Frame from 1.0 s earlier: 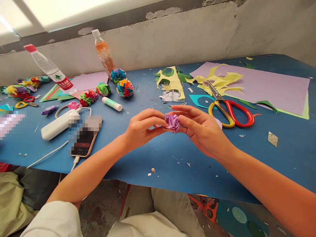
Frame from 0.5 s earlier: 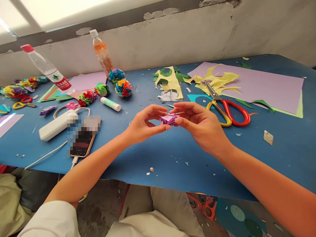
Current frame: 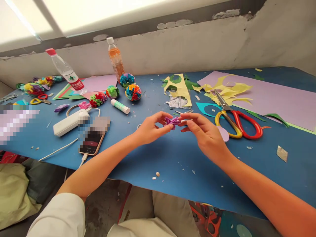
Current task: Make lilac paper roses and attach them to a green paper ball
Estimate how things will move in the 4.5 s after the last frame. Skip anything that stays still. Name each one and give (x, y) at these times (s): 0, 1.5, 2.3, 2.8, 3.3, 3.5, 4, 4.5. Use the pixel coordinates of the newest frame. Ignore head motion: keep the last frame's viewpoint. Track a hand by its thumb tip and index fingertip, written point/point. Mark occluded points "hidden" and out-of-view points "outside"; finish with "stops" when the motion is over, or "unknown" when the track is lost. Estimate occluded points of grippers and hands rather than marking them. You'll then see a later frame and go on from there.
lilac paper flower: (173, 122) (162, 123) stops
white tape roll: (75, 111) (75, 111) (75, 111) (72, 108) (62, 91) (128, 162) (155, 163) (153, 164)
right hand: (186, 120)/(178, 116) (182, 160)/(173, 150) unknown

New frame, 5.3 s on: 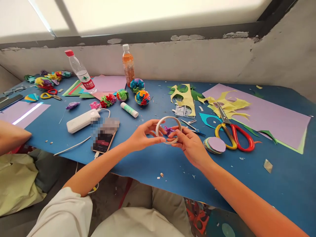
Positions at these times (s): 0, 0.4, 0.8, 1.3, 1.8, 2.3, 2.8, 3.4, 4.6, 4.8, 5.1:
white tape roll: (169, 130) (167, 133) (167, 130) (167, 142) (162, 144) (165, 148) (158, 149) (161, 147) (160, 149) stops
left hand: (166, 141)/(165, 124) (162, 140)/(161, 128) (155, 129)/(156, 128) (145, 117)/(150, 120) (137, 117)/(159, 134) (159, 144)/(163, 137) (156, 136)/(161, 134) (161, 136)/(164, 134) (161, 139)/(163, 139) (162, 140)/(163, 140) (163, 140)/(165, 140)
right hand: (174, 129)/(171, 130) (167, 134)/(166, 134) (168, 134)/(166, 133) (169, 135)/(164, 133) (166, 140)/(160, 136) (158, 148)/(157, 150) (164, 144)/(161, 142) (159, 158)/(152, 145) stops

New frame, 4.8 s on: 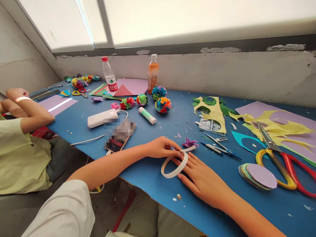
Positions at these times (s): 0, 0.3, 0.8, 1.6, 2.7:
white tape roll: (174, 163) (177, 163) (179, 156) (176, 153) (180, 149)
left hand: (184, 154)/(183, 154) (185, 154)/(186, 154) (183, 148)/(186, 151) (180, 147)/(179, 147) (180, 134)/(183, 135)
right hand: (177, 175)/(169, 157) (177, 176)/(169, 157) (184, 162)/(176, 157) (174, 168)/(169, 165) (179, 164)/(174, 163)

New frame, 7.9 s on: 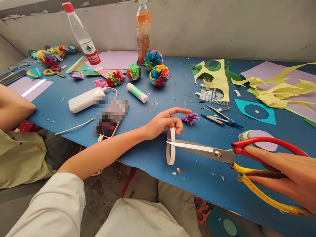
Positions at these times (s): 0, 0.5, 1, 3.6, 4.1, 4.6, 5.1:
white tape roll: (171, 145) (170, 146) (170, 145) (154, 133) (155, 134) (162, 130) (169, 129)
large red and yellow scissors: (235, 160) (233, 160) (232, 159) hidden hidden outside outside
cut strip of tape: hidden hidden hidden (174, 108) (174, 106) (166, 100) (171, 102)
left hand: (174, 126)/(191, 113) (174, 126)/(190, 114) (178, 119)/(190, 114) (171, 100)/(186, 112) (171, 101)/(176, 118) (161, 96)/(178, 108) (164, 97)/(180, 106)

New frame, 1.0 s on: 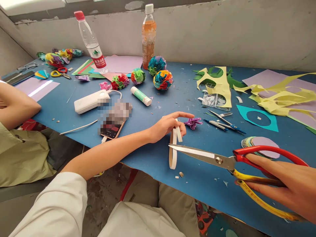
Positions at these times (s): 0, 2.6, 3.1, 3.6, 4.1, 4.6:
white tape roll: (173, 148) (158, 136) (159, 137) (166, 133) (173, 132) (282, 108)
large red and yellow scissors: (235, 165) hidden hidden outside stops
cut strip of tape: hidden (178, 112) (178, 111) (170, 104) (175, 106) (180, 111)
left hand: (181, 123)/(193, 118) (175, 105)/(190, 116) (174, 106)/(179, 122) (165, 100)/(181, 112) (168, 101)/(183, 111) (182, 104)/(174, 107)

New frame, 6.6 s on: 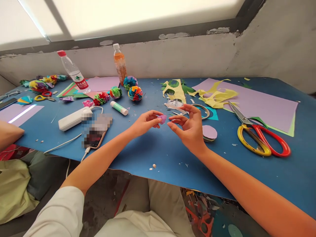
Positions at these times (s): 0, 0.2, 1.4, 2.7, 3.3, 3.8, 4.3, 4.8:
lilac paper flower: (162, 119) (160, 122) (173, 124) (154, 130) stops
large red and yellow scissors: (253, 130) (253, 130) (253, 130) (251, 131) (268, 127) (229, 115) (211, 128) (195, 136)
cut strip of tape: hidden hidden (171, 112) (167, 112) (157, 98) (147, 89) (143, 81) (146, 82)
left hand: (164, 119)/(163, 116) (166, 119)/(165, 118) (168, 128)/(167, 119) (159, 114)/(159, 114) (150, 105)/(149, 95) (139, 98)/(136, 93) (143, 98)/(133, 88) (151, 106)/(132, 84)
right hand: (168, 123)/(181, 106) (165, 125)/(178, 106) (173, 118)/(179, 106) (233, 120)/(245, 123) (260, 130)/(276, 138) (210, 130)/(229, 113) (198, 135)/(191, 122) (192, 147)/(171, 131)

